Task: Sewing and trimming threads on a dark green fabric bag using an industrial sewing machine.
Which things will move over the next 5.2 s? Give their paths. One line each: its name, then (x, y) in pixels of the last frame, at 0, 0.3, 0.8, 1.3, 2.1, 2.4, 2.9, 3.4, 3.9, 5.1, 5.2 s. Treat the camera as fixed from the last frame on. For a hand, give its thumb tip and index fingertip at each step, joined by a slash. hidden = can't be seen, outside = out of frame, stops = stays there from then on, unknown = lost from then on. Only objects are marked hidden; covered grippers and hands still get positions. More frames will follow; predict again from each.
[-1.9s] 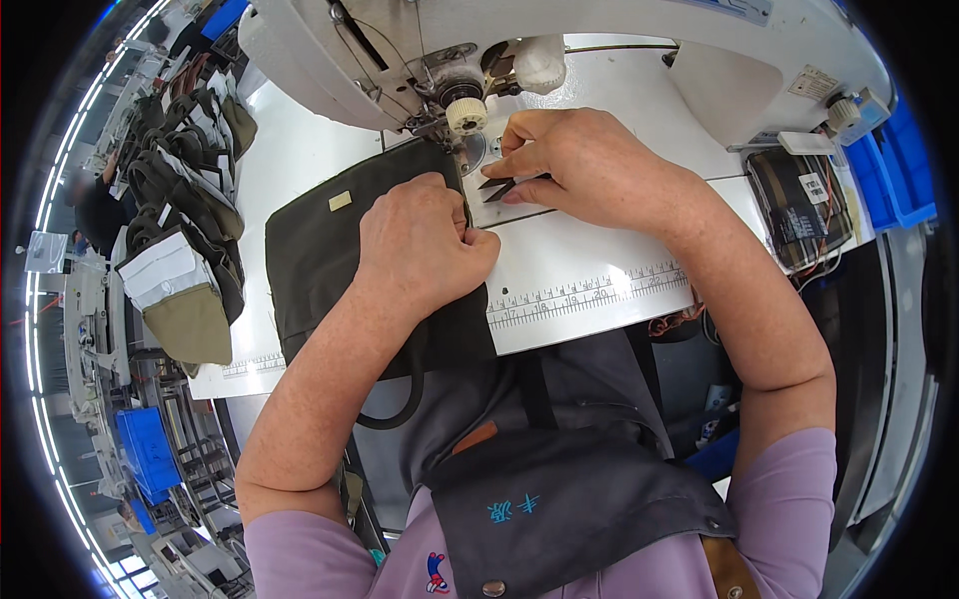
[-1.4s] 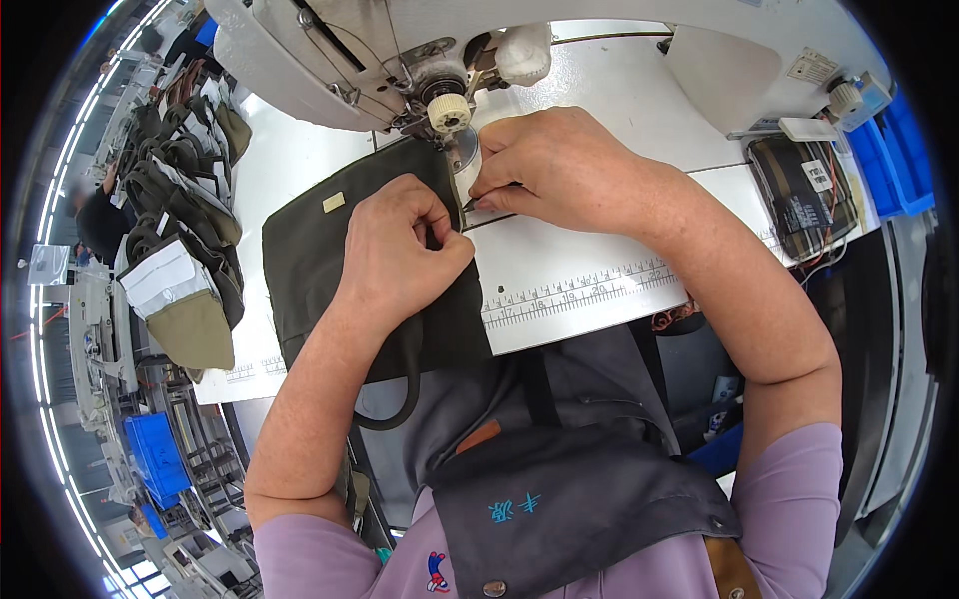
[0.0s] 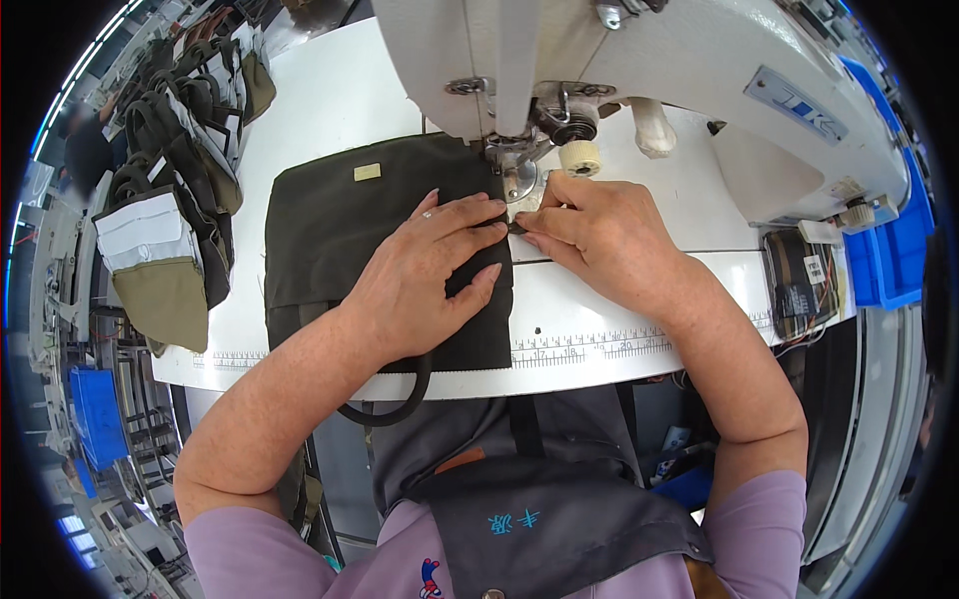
dark green fabric bag with olive and white lining: (390, 255) (389, 224) (384, 218) (387, 195) (387, 173) (386, 167) (379, 169) (378, 306) (368, 334) (201, 477) (202, 475)
black metal thread snips: (527, 228) (527, 193) (552, 211) (544, 247) (553, 229) (554, 229) (558, 215) (576, 197) (588, 188) (622, 164) (624, 162)
left hand: (483, 273)/(500, 231) (481, 226)/(492, 186) (472, 248)/(488, 227) (462, 204)/(471, 195) (465, 208)/(475, 169) (466, 198)/(469, 163) (460, 209)/(463, 156) (415, 468)/(395, 370) (313, 449)/(281, 441) (152, 493)/(162, 491) (153, 492)/(164, 490)
right hand: (534, 240)/(543, 233) (527, 206)/(533, 194) (539, 223)/(538, 191) (549, 254)/(523, 215) (559, 233)/(533, 210) (561, 231)/(534, 211) (563, 225)/(539, 205) (574, 203)/(547, 173) (584, 198)/(557, 167) (605, 164)/(583, 143) (603, 163)/(584, 144)

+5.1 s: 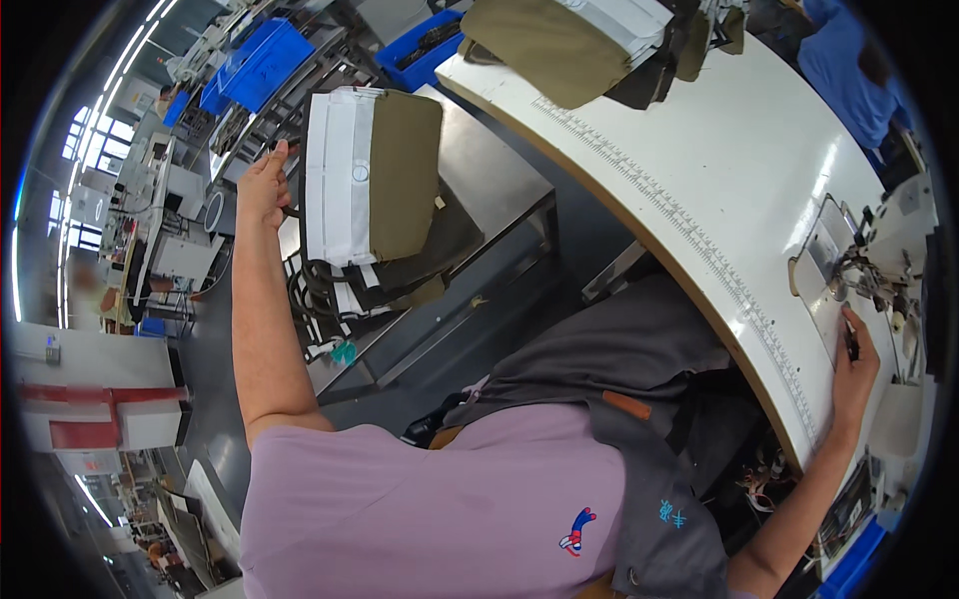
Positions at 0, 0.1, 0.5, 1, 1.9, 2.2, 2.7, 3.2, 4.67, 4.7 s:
dark green fabric bag with olive and white lining: (367, 177) (363, 177) (391, 146) (403, 208) (410, 220) (412, 218) (461, 232) (461, 232) hidden hidden
dark green fabric bag with olive and white lining: (566, 33) (566, 33) (566, 33) (566, 33) (566, 33) (566, 33) (566, 33) (534, 22) (731, 269) (728, 274)
black metal thread snips: (851, 341) (852, 342) (855, 349) (856, 352) (852, 350) (848, 354) (842, 348) (833, 343) (825, 327) (825, 330)
left hand: (285, 139)/(294, 150) (283, 142)/(293, 153) (330, 132)/(335, 144) (388, 228)/(363, 234) (333, 211)/(336, 217) (344, 213)/(336, 201) (643, 19)/outside outside (787, 176)/(795, 170) (790, 175)/(801, 165)
right hand: (845, 331)/(847, 307) (845, 330)/(846, 309) (846, 339)/(847, 315) (847, 343)/(847, 326) (846, 343)/(847, 317) (843, 342)/(845, 319) (835, 342)/(840, 318) (829, 351)/(833, 316) (824, 335)/(830, 306) (823, 335)/(830, 306)

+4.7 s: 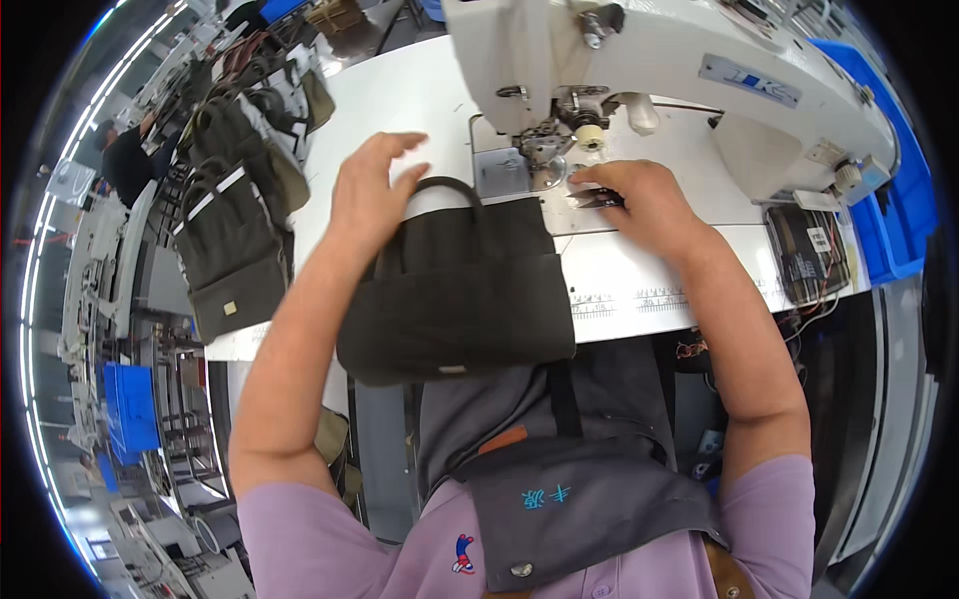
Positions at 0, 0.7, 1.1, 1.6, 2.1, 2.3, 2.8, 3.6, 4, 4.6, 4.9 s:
dark green fabric bag with olive and white lining: (456, 291) (438, 283) (437, 286) (440, 281) (434, 284) (441, 276) (446, 273) (451, 262) (448, 245) stops
black metal thread snips: (598, 198) (573, 224) (563, 233) (569, 221) (557, 227) (558, 218) (560, 211) (565, 200) (582, 198) (591, 196) (580, 193)
left hand: (416, 163)/(419, 140) (533, 261)/(524, 239) (527, 252)/(521, 242) (525, 233)/(516, 227) (513, 228)/(503, 224) (520, 213)/(510, 210) (527, 205)/(521, 199) (530, 240)/(529, 193) (525, 215)/(525, 173) stops
right hand: (602, 202)/(578, 179) (574, 229)/(574, 207) (575, 242)/(584, 231) (575, 230)/(583, 211) (566, 235)/(568, 214) (566, 231)/(567, 208) (559, 224)/(572, 205) (558, 214)/(576, 200) (567, 213)/(579, 192) (572, 207)/(583, 189) (571, 207)/(573, 182)

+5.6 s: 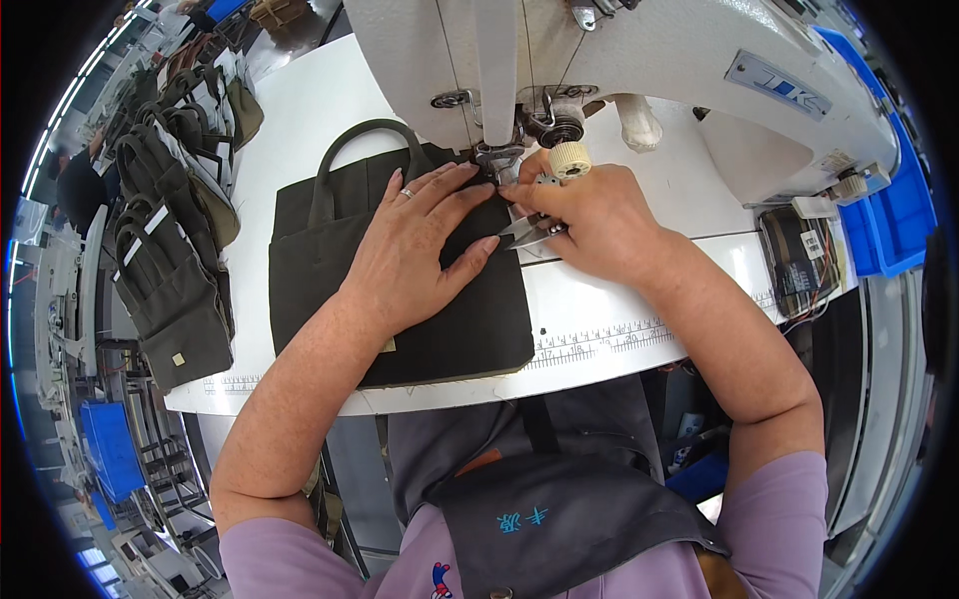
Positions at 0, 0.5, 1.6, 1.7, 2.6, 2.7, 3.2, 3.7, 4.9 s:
dark green fabric bag with olive and white lining: (399, 267) (394, 260) (390, 252) (389, 252) (391, 247) (389, 247) (382, 243) (388, 248) (400, 250)
black metal thread snips: (533, 229) (530, 231) (594, 165) (603, 146) (585, 173) (581, 177) (552, 216) (556, 220) (541, 203)
left hand: (485, 241)/(483, 187) (476, 232)/(474, 178) (474, 225)/(471, 172) (475, 225)/(473, 172) (471, 221)/(467, 166) (469, 220)/(468, 166) (467, 219)/(466, 165) (474, 218)/(467, 165) (478, 308)/(487, 256)
right hand: (540, 225)/(515, 200) (542, 229)/(502, 184) (547, 167)/(541, 148) (553, 134)/(551, 133) (540, 164)/(544, 162) (535, 173)/(545, 167) (552, 215)/(519, 172) (554, 219)/(530, 188) (537, 213)/(541, 197)

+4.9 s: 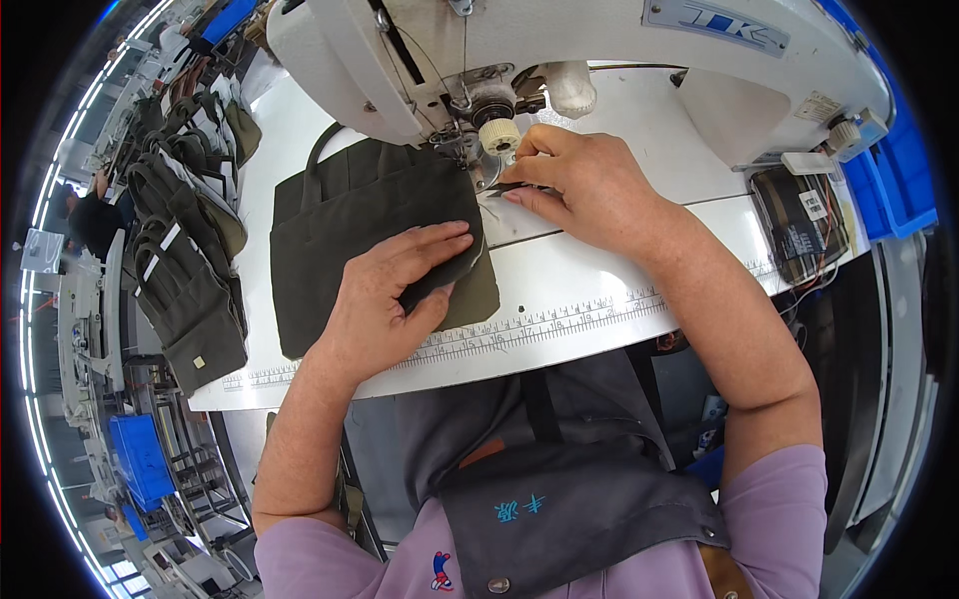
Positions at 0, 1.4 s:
black metal thread snips: (517, 186) (488, 190)
left hand: (460, 291)/(464, 241) (423, 269)/(450, 206)

